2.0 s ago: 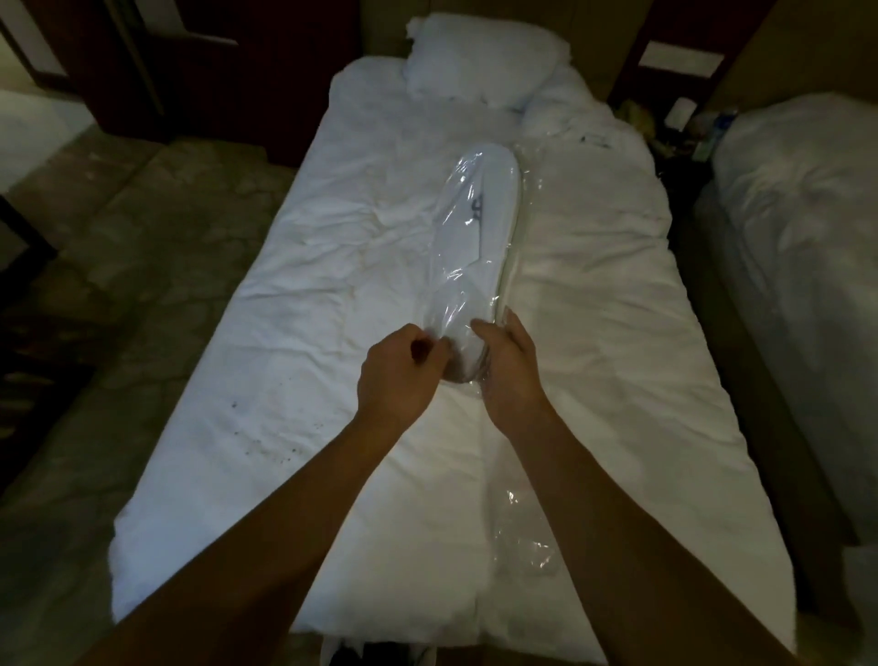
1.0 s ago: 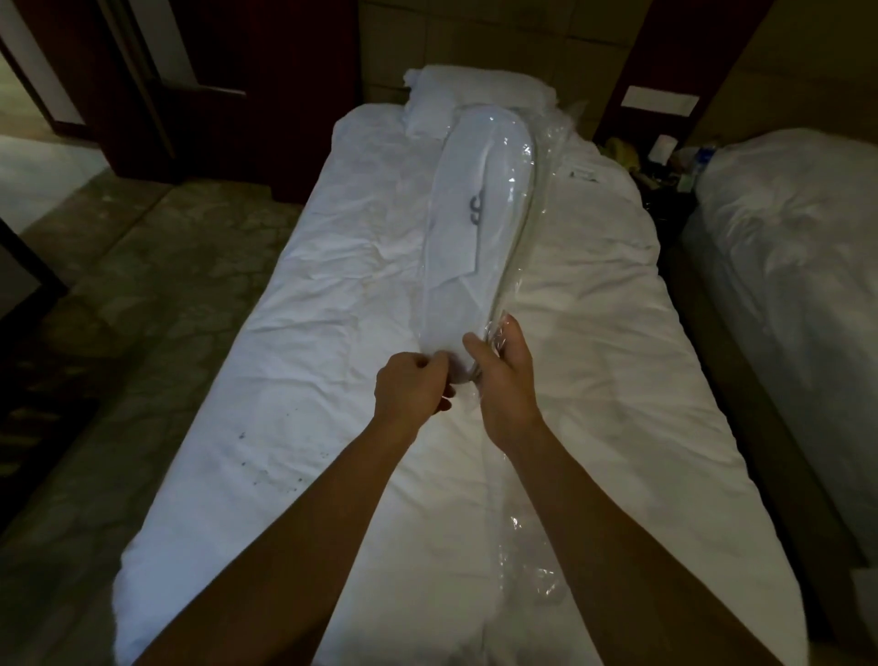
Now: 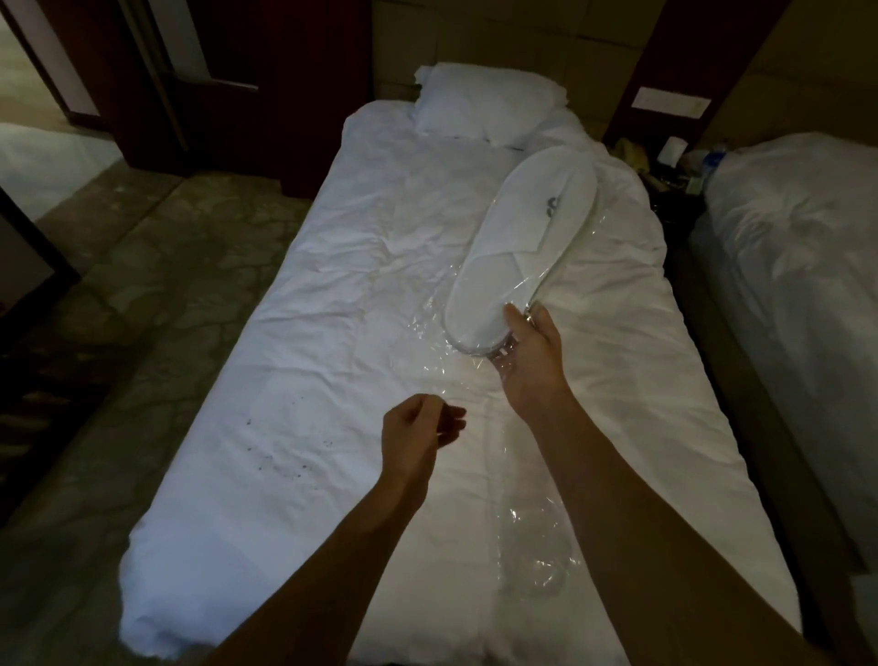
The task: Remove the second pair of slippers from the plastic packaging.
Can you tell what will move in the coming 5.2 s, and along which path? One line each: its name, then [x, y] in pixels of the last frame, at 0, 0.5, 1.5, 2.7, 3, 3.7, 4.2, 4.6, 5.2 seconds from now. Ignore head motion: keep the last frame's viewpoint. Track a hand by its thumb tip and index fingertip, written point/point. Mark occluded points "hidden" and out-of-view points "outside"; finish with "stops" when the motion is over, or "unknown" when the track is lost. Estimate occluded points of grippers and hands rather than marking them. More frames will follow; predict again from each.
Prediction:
white slipper with partly hidden logo: [523, 250] [489, 236] [435, 223] [482, 325] [493, 374] [560, 498] [609, 569] [611, 541] [618, 538]
clear plastic slipper bag: [510, 268] [484, 255] [436, 241] [465, 296] [460, 317] [433, 393] [442, 425] [471, 483] [471, 483]
left hand: [436, 408]/[455, 415] [393, 273]/[399, 295] [445, 251]/[422, 242] [481, 316]/[460, 313] [481, 334]/[461, 337] [464, 412]/[464, 420] [444, 450]/[454, 444] [472, 503]/[475, 490] [463, 511]/[460, 498]
right hand: [498, 311]/[502, 302] [501, 302]/[499, 281] [456, 374]/[448, 361] [494, 407]/[500, 402] [519, 438]/[522, 431] [632, 556]/[611, 540] outside/[679, 624] [687, 650]/[655, 602] [667, 648]/[650, 607]

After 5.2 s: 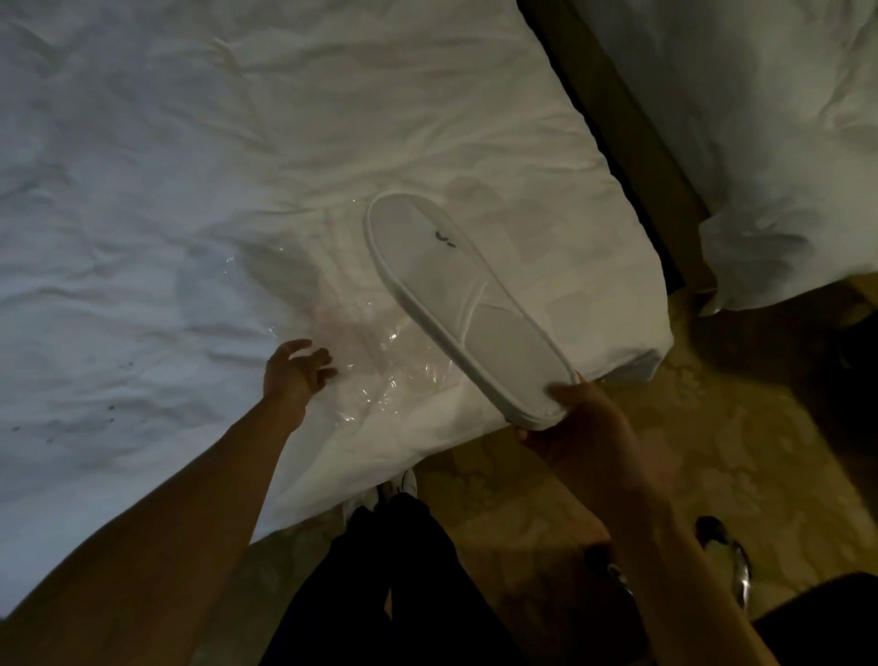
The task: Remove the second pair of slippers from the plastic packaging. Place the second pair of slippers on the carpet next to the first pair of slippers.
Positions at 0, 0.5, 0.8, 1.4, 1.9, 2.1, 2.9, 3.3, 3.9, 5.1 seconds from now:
white slipper with partly hidden logo: [471, 308] [484, 316] [500, 309] [578, 259] [713, 239] [739, 235] [835, 254] [853, 259] [817, 299] [815, 291]
white slipper with full logo: hidden hidden hidden hidden [670, 161] [705, 160] [818, 219] [808, 214] [793, 244] [817, 243]
clear plastic slipper bag: [309, 323] [324, 321] [329, 315] [303, 307] [303, 307] [303, 307] [303, 307] [303, 307] hidden hidden
left hand: [324, 356]/[316, 344] [325, 347]/[293, 343] [322, 353]/[269, 361] [534, 234]/[576, 259] [719, 232]/[693, 259] [751, 259]/[719, 271] [849, 207]/[808, 245] [837, 208]/[774, 208] [794, 243]/[771, 225] [796, 256]/[787, 236]
right hand: [543, 394]/[521, 361] [549, 410]/[529, 373] [563, 413]/[546, 375] [624, 356]/[612, 320] [724, 357]/[709, 332] [747, 352]/[733, 327] [824, 271]/[826, 276] [839, 270]/[843, 273] [801, 302]/[807, 298] [802, 290]/[810, 287]

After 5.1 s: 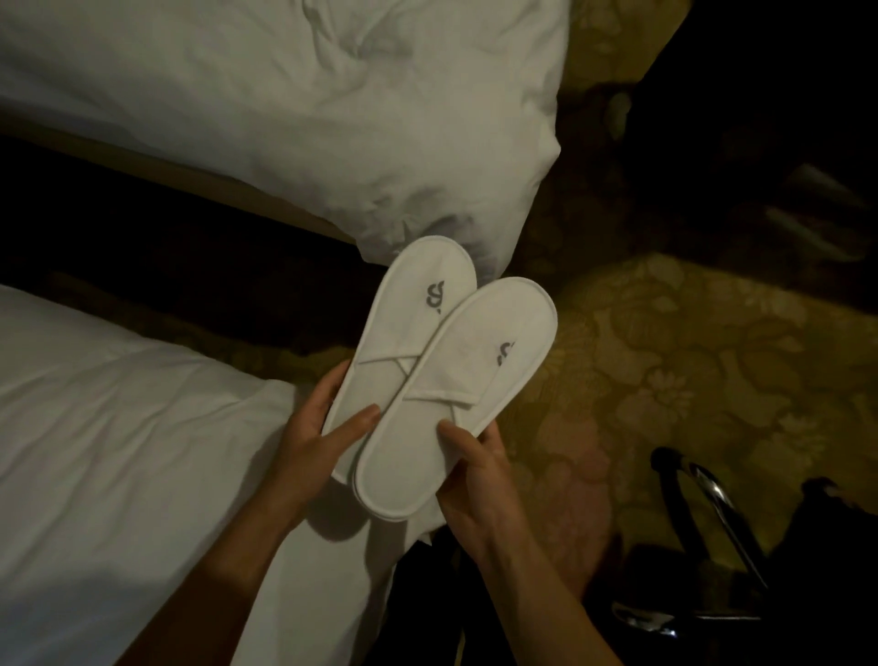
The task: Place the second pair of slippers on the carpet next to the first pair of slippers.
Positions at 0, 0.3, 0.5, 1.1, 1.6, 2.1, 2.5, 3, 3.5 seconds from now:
white slipper with partly hidden logo: [454, 395] [444, 381] [439, 380] [406, 351] [408, 326] [396, 333] [389, 348] [388, 353] [378, 362]
white slipper with full logo: [398, 336] [416, 349] [427, 357] [455, 376] [444, 383] [413, 387] [393, 394] [388, 392] [379, 399]
left hand: [377, 406]/[360, 358] [415, 426]/[393, 362] [408, 425]/[403, 378] [369, 380]/[372, 355] [367, 331]/[379, 305] [361, 330]/[376, 314] [360, 335]/[371, 329] [362, 338]/[371, 337] [355, 347]/[362, 345]
right hand: [433, 425]/[448, 387] [423, 411]/[432, 381] [423, 404]/[434, 380] [510, 339]/[522, 325] [501, 371]/[510, 364] [459, 388]/[469, 380] [430, 407]/[438, 395] [414, 409]/[424, 398] [401, 414]/[405, 405]

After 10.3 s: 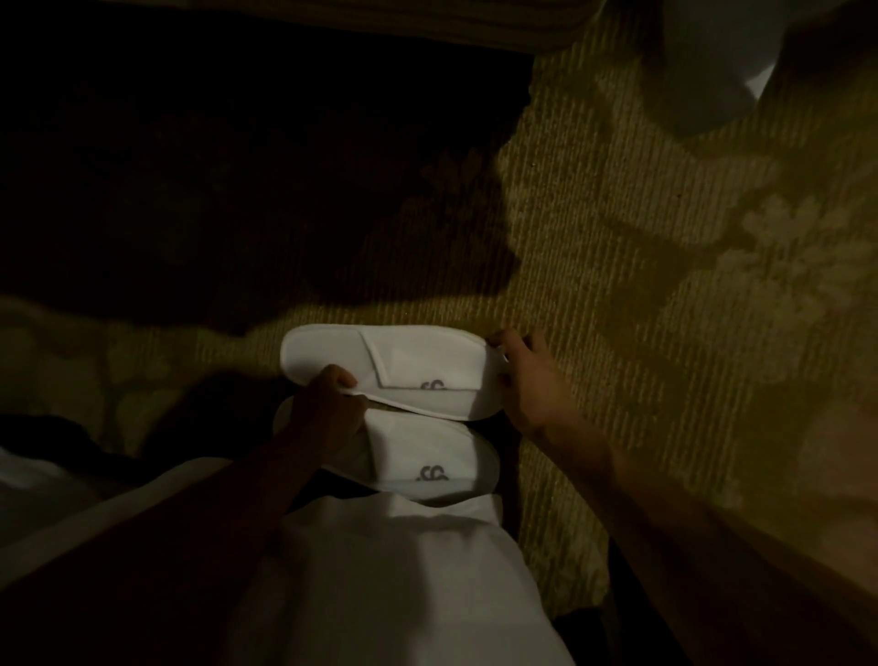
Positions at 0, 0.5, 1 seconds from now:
left hand: [366, 403]/[355, 387] [372, 401]/[350, 389] [389, 422]/[376, 411]
right hand: [501, 369]/[491, 339] [507, 365]/[497, 345] [535, 364]/[539, 347]

